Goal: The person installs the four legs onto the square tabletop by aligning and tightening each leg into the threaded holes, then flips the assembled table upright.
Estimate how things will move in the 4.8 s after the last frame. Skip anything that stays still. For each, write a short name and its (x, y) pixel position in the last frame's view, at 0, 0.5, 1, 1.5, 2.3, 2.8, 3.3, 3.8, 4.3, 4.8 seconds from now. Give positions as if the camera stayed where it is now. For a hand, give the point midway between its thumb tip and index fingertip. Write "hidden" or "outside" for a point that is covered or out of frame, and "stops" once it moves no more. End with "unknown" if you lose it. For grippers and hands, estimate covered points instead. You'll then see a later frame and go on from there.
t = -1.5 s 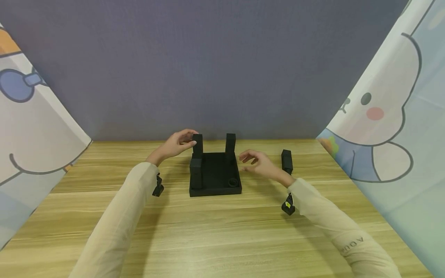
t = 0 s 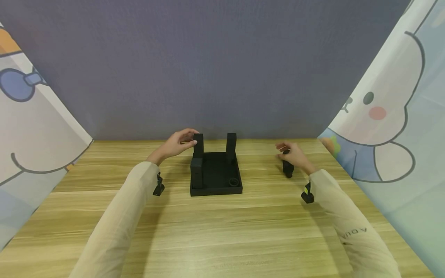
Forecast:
right hand: (278, 151) (284, 151) (287, 151) (287, 152) (287, 152) (287, 152) (288, 152) (289, 151) (286, 149) (285, 146)

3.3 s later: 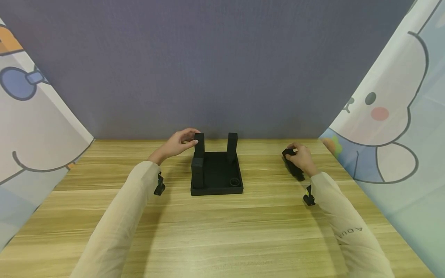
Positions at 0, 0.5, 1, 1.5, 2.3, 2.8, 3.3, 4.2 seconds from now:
black square table leg: (293, 164) (293, 165) (290, 162) (287, 159) (276, 155) (268, 154) (261, 155) (245, 160)
right hand: (290, 152) (290, 151) (288, 149) (286, 146) (277, 143) (270, 144) (263, 144) (247, 151)

